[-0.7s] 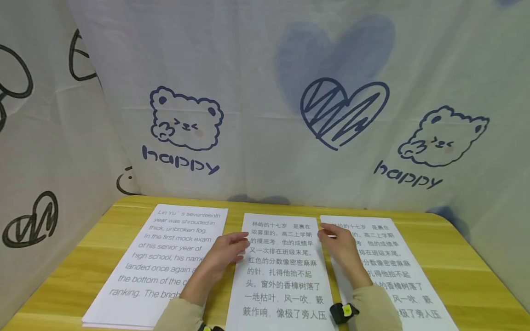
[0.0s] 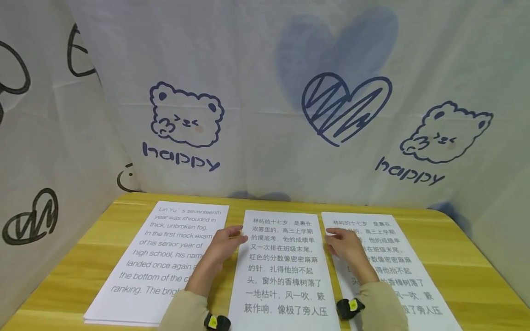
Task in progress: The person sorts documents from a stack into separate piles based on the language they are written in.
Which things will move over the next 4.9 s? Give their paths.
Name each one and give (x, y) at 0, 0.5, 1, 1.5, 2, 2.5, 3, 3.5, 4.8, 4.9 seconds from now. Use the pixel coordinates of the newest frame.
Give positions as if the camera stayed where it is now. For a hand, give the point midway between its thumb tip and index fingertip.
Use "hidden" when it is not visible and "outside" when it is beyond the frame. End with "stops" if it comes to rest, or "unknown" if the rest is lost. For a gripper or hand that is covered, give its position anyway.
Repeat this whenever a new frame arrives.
white sheet with Chinese text: (282, 261) (282, 261) (283, 261) (283, 263) (283, 262) (282, 262) (282, 256) (284, 254) (327, 244) (336, 246)
left hand: (244, 229) (244, 233) (246, 241) (247, 239) (245, 236) (243, 234) (241, 231) (242, 229) (279, 222) (285, 223)
right hand: (322, 231) (321, 235) (319, 239) (315, 240) (317, 236) (317, 236) (318, 233) (320, 232) (352, 216) (357, 217)

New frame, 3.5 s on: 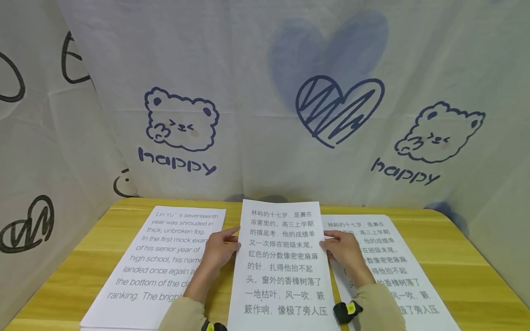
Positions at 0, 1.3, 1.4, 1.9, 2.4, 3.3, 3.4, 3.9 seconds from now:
white sheet with Chinese text: (282, 257) (325, 246) (333, 247) (363, 252) (370, 259) (372, 264) (371, 264) hidden
left hand: (239, 232) (276, 224) (282, 226) (309, 232) (316, 243) (322, 241) (322, 242) unknown
right hand: (317, 233) (349, 217) (354, 218) (383, 226) (391, 228) (394, 238) (394, 238) unknown

